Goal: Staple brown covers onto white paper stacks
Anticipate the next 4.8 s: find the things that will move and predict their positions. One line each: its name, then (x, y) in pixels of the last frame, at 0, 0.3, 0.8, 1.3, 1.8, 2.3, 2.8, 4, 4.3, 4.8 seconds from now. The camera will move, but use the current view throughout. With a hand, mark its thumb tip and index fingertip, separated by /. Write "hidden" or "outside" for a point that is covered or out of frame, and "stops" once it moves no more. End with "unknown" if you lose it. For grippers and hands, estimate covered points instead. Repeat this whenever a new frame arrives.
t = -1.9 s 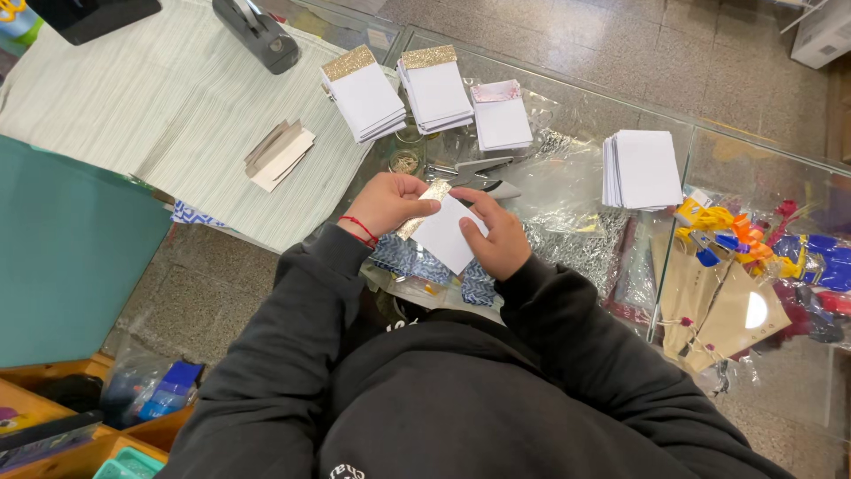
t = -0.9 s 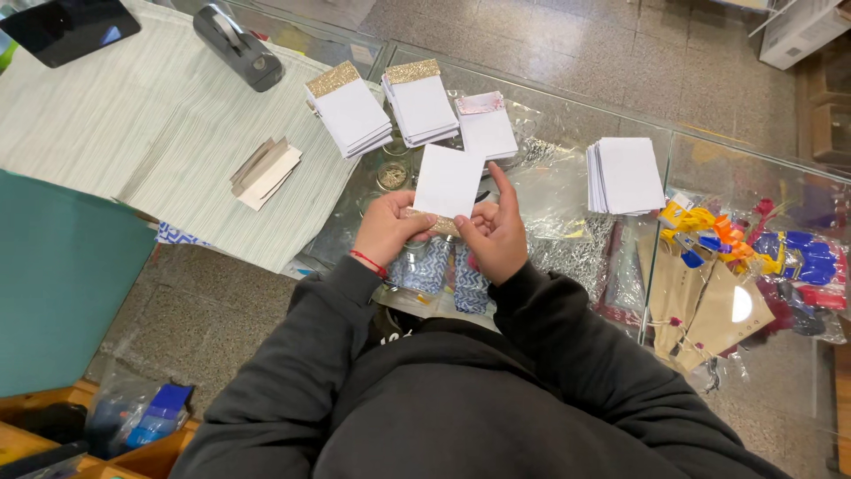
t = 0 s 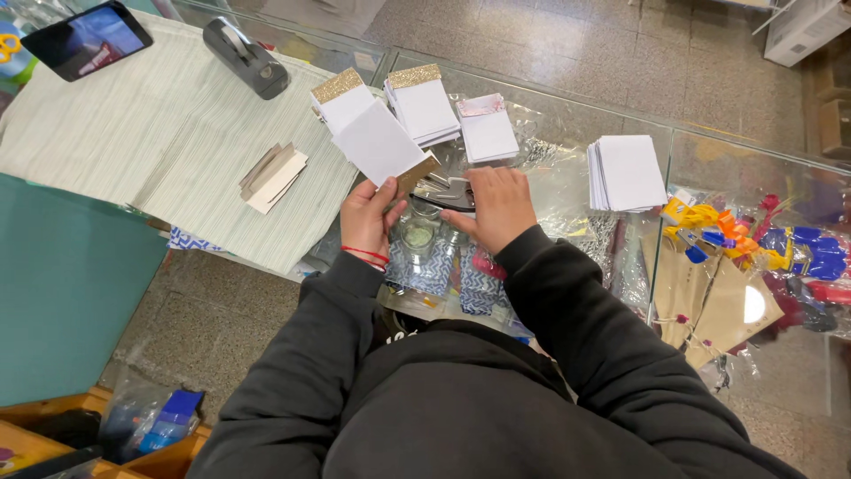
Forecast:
white paper stack with gold-brown cover: (386, 149) (402, 138) (423, 139) (438, 139) (428, 149) (416, 164) (384, 147) (492, 137) (493, 122) (487, 126)
black and metal stapler: (449, 194) (448, 197) (464, 199) (478, 196) (471, 201) (463, 206) (451, 208) (455, 233) stops
left hand: (393, 179)/(391, 174) (412, 172)/(408, 166) (433, 177)/(426, 168) (450, 183)/(443, 175) (444, 185)/(434, 180) (402, 164)/(394, 153) (359, 141)/(359, 136) (458, 134)/(455, 122) (478, 138)/(470, 128) (486, 153)/(480, 125)
right hand: (441, 215)/(466, 177) (443, 215)/(456, 194) (452, 214)/(462, 196) (463, 202)/(480, 208) (457, 208)/(475, 212) (454, 221)/(475, 217) (451, 227)/(459, 198) (437, 253)/(458, 215) stops

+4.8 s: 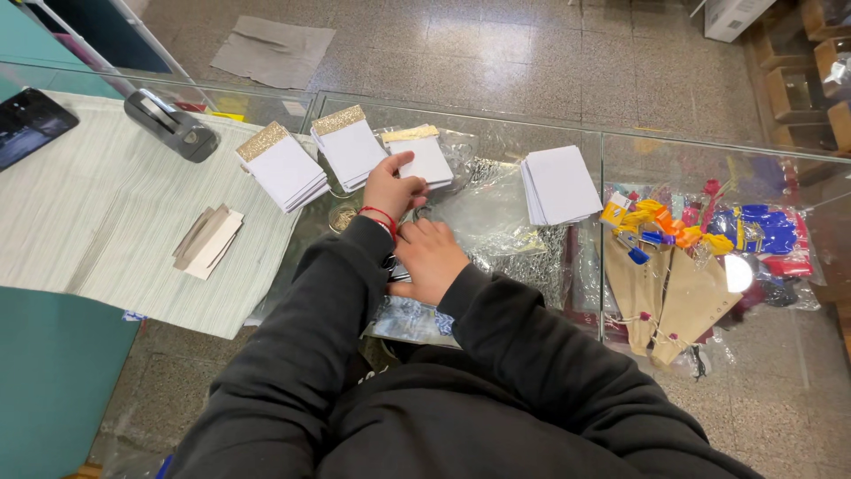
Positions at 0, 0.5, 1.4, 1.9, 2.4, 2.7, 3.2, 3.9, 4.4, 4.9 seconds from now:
black and metal stapler: (396, 269) (390, 270) (414, 245) (422, 239) (417, 223) (398, 230) stops
small white paper stack: hidden hidden hidden hidden hidden (563, 180) (563, 178) (460, 240) stops
left hand: (422, 183)/(413, 156) (424, 199)/(429, 192) (406, 219)/(410, 196) (413, 254)/(417, 239) (420, 249)/(431, 238) (444, 263)/(458, 261) (470, 265)/(485, 264) (460, 247)/(458, 239) stops
right hand: (385, 291)/(400, 252) (385, 293)/(399, 254) (399, 274)/(414, 221) (563, 239)/(549, 200) (558, 221)/(550, 208) (559, 214)/(552, 207) (574, 208)/(565, 199) (556, 228)/(539, 210) (553, 226)/(548, 208) (554, 228)/(547, 209)

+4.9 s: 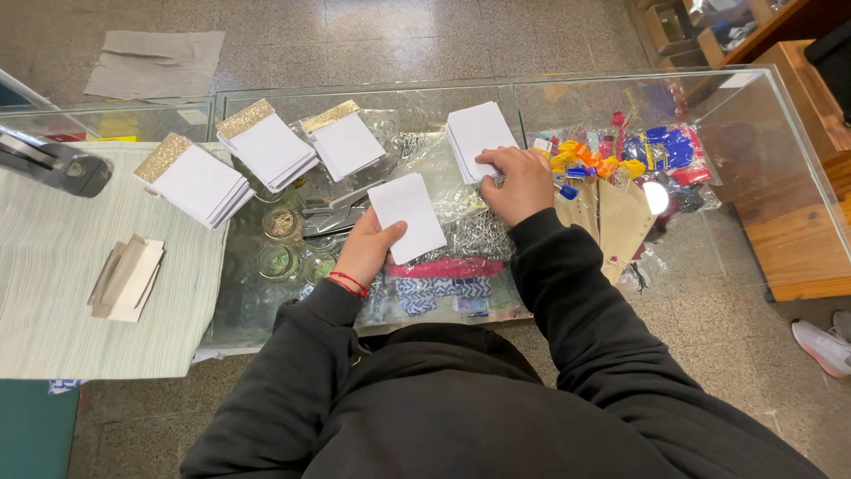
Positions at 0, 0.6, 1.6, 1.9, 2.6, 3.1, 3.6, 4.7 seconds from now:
small white paper stack: (407, 218) (408, 217) (395, 211) (381, 221) (338, 242) (337, 239) (336, 243) (335, 252)
left hand: (401, 224)/(398, 210) (403, 223)/(399, 210) (392, 212)/(387, 202) (375, 227)/(370, 217) (325, 252)/(321, 241) (323, 254)/(312, 230) (149, 283)/(150, 268) (136, 289)/(125, 290)
right hand: (489, 182)/(478, 165) (491, 179)/(479, 165) (405, 252)/(397, 241) (406, 231)/(419, 177) (359, 245)/(342, 218) (357, 242)/(360, 239) (356, 239)/(348, 229) (356, 244)/(347, 235)

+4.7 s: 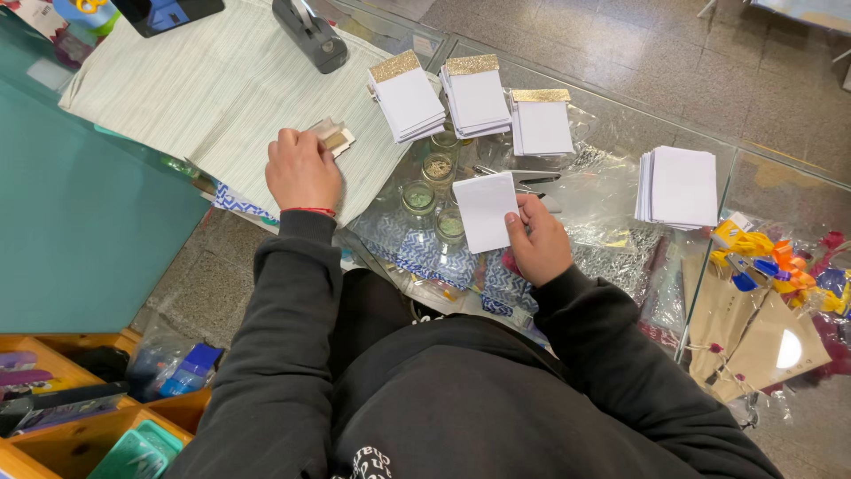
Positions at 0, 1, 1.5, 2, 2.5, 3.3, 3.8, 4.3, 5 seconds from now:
small white paper stack: (487, 212) (483, 222) (487, 223) (489, 227) (491, 227) (495, 202) (494, 205) (495, 196) (522, 221)
folded gold-brown cover: (326, 137) (469, 185) (480, 184) (478, 192) (479, 194) (460, 193) (459, 196) (458, 194) (482, 212)
left hand: (323, 158)/(318, 154) (461, 190)/(462, 183) (465, 195)/(465, 182) (470, 206)/(472, 188) (473, 204)/(478, 191) (463, 199)/(471, 186) (462, 203)/(468, 190) (471, 189)/(471, 192) (499, 206)/(505, 210)
right hand: (511, 214)/(505, 203) (505, 219)/(496, 207) (507, 218)/(497, 205) (506, 218)/(498, 206) (506, 217)/(498, 205) (519, 213)/(513, 195) (516, 210)/(511, 201) (497, 230)/(531, 175) (478, 246)/(502, 188)

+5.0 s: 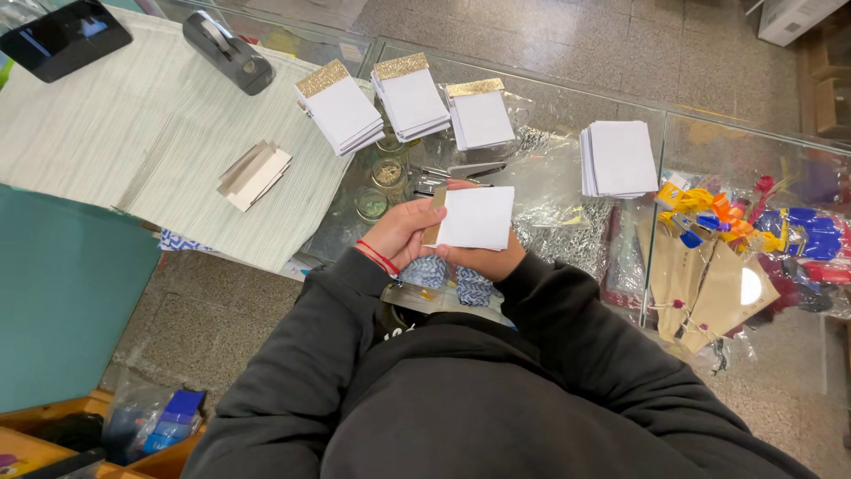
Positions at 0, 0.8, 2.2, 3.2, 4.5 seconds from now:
black and metal stapler: (461, 176) hidden (447, 183) (447, 199) (460, 200)
small white paper stack: (475, 218) (464, 187) (375, 158) (390, 163) (405, 162)
folded gold-brown cover: (435, 216) (432, 213) (409, 181) (432, 171) (445, 181)
left hand: (450, 207)/(457, 210) (442, 204)/(437, 198) (394, 185)/(389, 182) (412, 185)/(408, 181) (415, 182)/(410, 183)
right hand: (436, 250)/(450, 188) (458, 210)/(456, 227) (442, 203)/(462, 154) (439, 216)/(451, 187) (449, 212)/(468, 209)

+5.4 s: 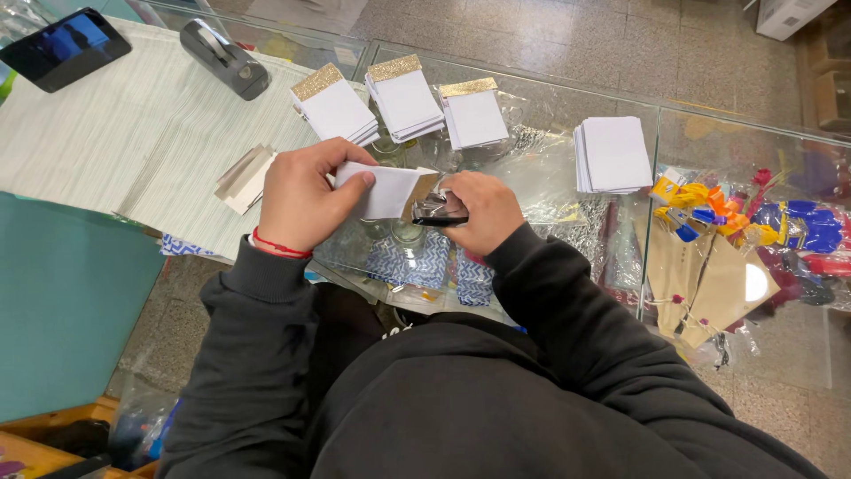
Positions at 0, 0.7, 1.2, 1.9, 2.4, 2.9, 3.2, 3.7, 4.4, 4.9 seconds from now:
black and metal stapler: (440, 210) (428, 210) (438, 214) (437, 212) (444, 215) (472, 194) (477, 193) (463, 177) stops
small white paper stack: (379, 192) (394, 143) (483, 114) stops
folded gold-brown cover: (419, 196) (398, 122) (478, 85) stops
left hand: (366, 176)/(372, 164) (376, 145)/(368, 123) (469, 135)/(476, 116) (442, 146)/(454, 126) (463, 163)/(471, 158) (463, 188)/(472, 172) (476, 216)/(480, 185) (485, 211)/(497, 202) (486, 220)/(490, 218) (479, 216)/(491, 208)
right hand: (443, 209)/(443, 197) (422, 240)/(446, 198) (425, 241)/(444, 196) (430, 238)/(446, 196) (436, 234)/(462, 210) (458, 217)/(480, 162) (572, 177)/(576, 152) (620, 191)/(602, 169) (619, 186)/(601, 172) (604, 195)/(602, 170)

